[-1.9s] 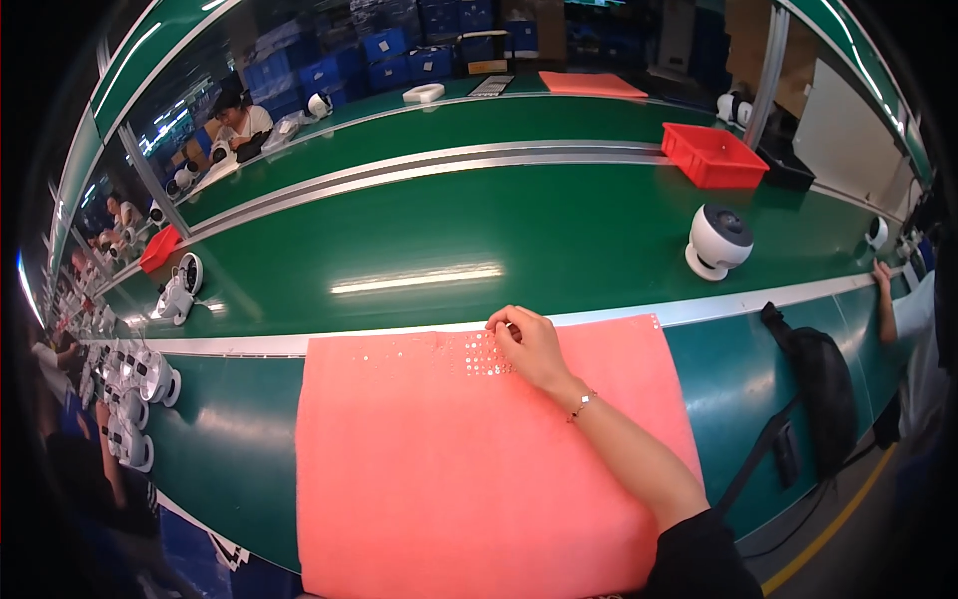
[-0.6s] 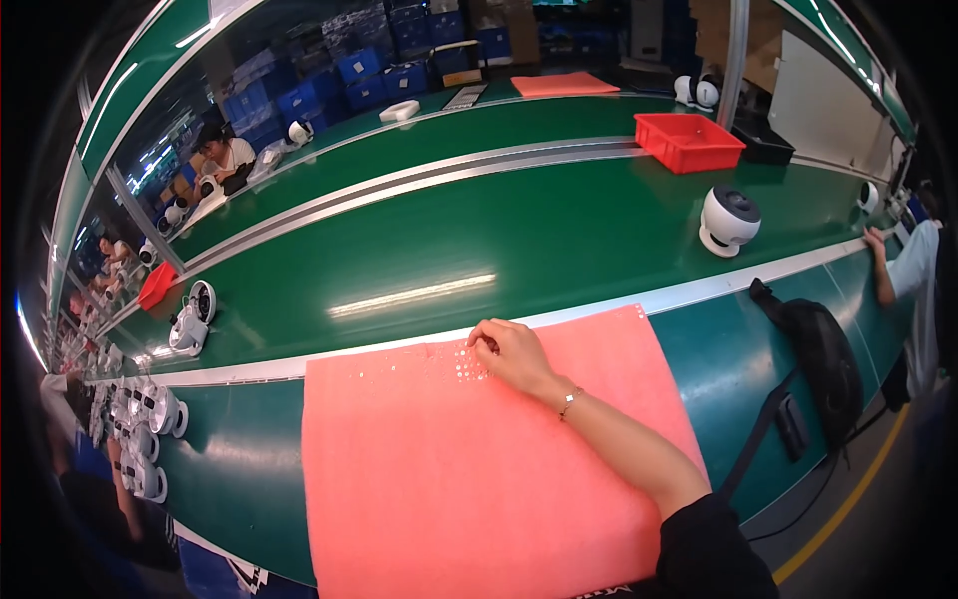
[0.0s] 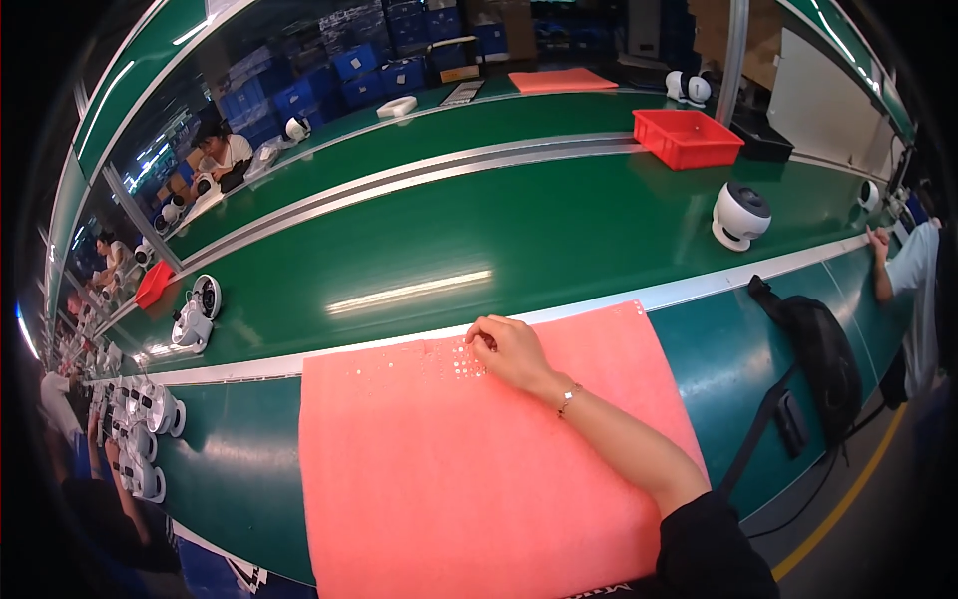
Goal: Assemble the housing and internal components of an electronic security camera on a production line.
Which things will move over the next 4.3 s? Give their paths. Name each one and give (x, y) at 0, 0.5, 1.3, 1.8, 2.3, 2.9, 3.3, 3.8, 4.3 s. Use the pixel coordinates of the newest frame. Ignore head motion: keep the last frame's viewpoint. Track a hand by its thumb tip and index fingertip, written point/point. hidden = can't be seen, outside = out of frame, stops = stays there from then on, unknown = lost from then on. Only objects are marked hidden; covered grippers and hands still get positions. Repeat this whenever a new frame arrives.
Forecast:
crumpled white tissue: hidden hidden (279, 559) hidden hidden hidden hidden (463, 471) (513, 438)
left hand: outside outside (251, 576)/(265, 530) outside outside outside outside (463, 480)/(432, 429) (494, 444)/(493, 413)

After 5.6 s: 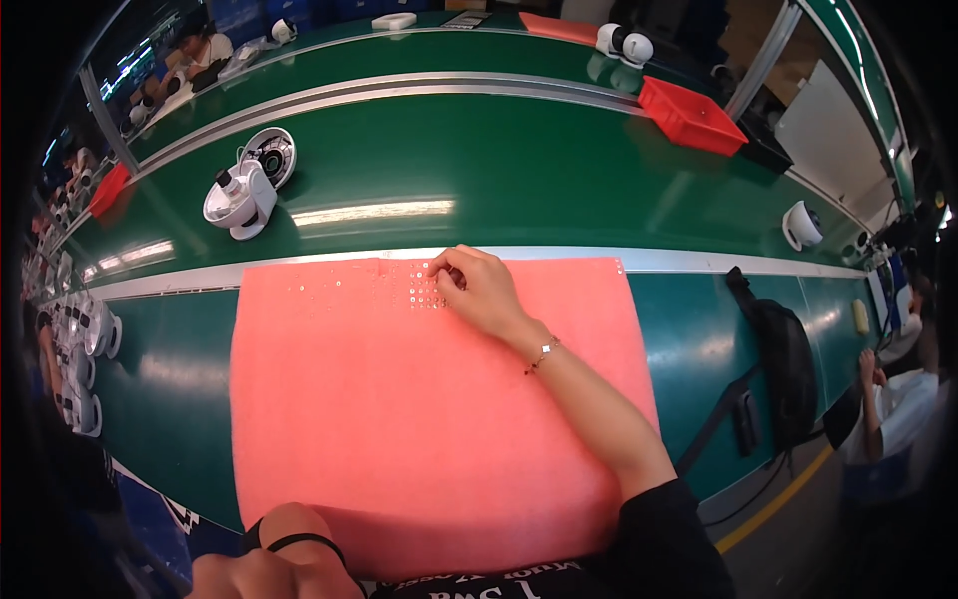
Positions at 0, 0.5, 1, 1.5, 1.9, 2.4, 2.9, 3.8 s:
white dome security camera with black face: (244, 190) (244, 190) (244, 190) (244, 190) (244, 190) (244, 190) (244, 190) (163, 233)
right hand: (427, 277)/(425, 280) (427, 275)/(422, 277) (419, 280)/(414, 281) (411, 281)/(411, 284) (395, 287)/(393, 288) (373, 290)/(368, 290) (332, 274)/(332, 268) (282, 206)/(288, 215)

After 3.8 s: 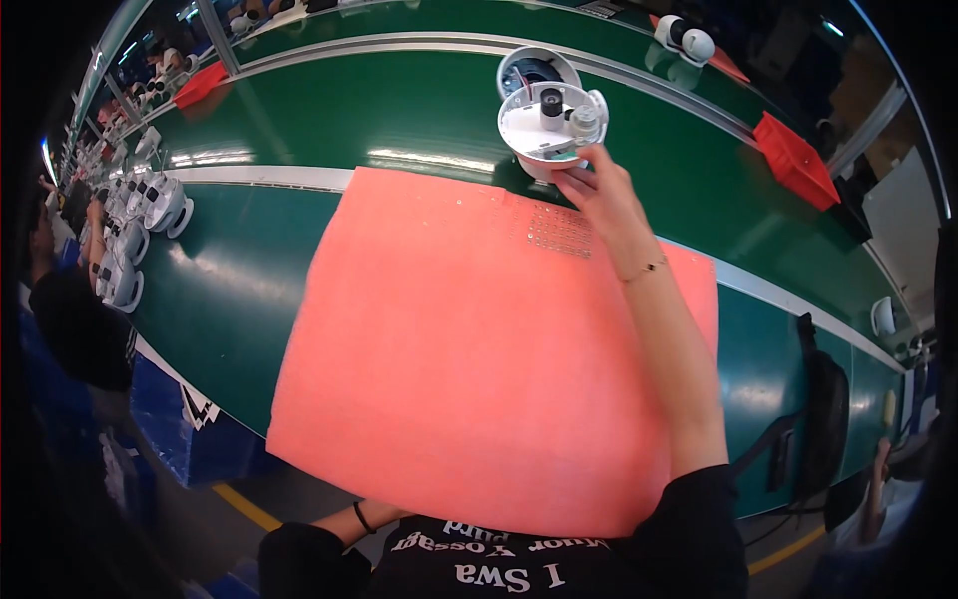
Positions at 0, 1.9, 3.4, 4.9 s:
white dome security camera with black face: (549, 123) (664, 357) (647, 409) (648, 398)
left hand: (441, 513)/(449, 496) (447, 540)/(448, 525) (599, 476)/(579, 405) (601, 443)/(542, 409)
right hand: (581, 147)/(568, 154) (742, 404)/(745, 358) (677, 458)/(680, 421) (661, 463)/(644, 415)

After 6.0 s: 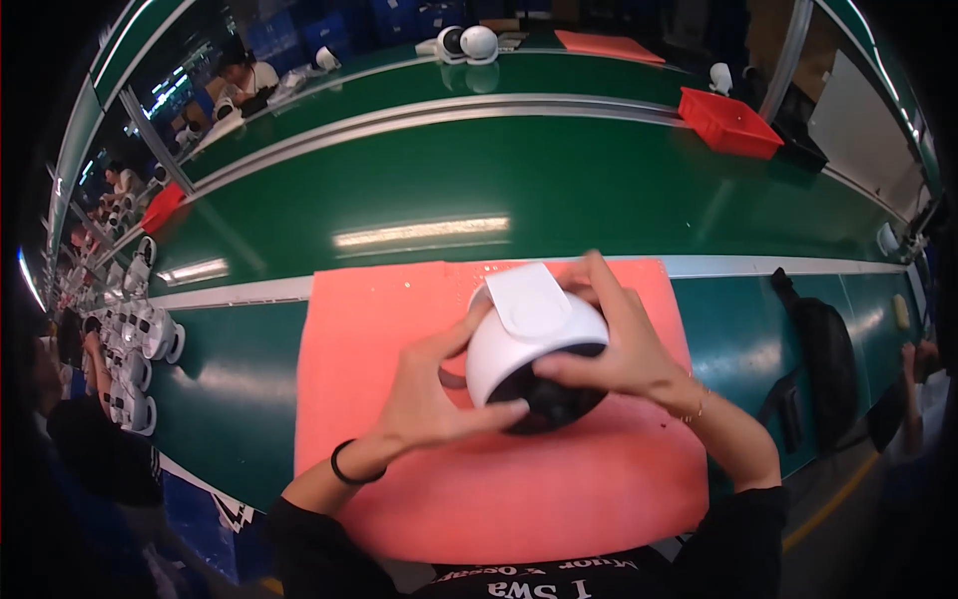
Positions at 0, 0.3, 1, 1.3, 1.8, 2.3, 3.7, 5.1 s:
white dome security camera with black face: (536, 350) (430, 212) (546, 189) (550, 190) (618, 197) stops
left hand: (518, 406)/(489, 288) (356, 246)/(400, 196) (577, 347)/(553, 269) (622, 442)/(628, 360) (630, 456)/(631, 419) (584, 538)/(594, 525) stops
right hand: (533, 375)/(559, 281) (444, 294)/(483, 150) (557, 179)/(547, 191) (577, 173)/(577, 185) (513, 285)/(499, 277) (511, 302)/(496, 288) (512, 359)/(515, 352) unknown

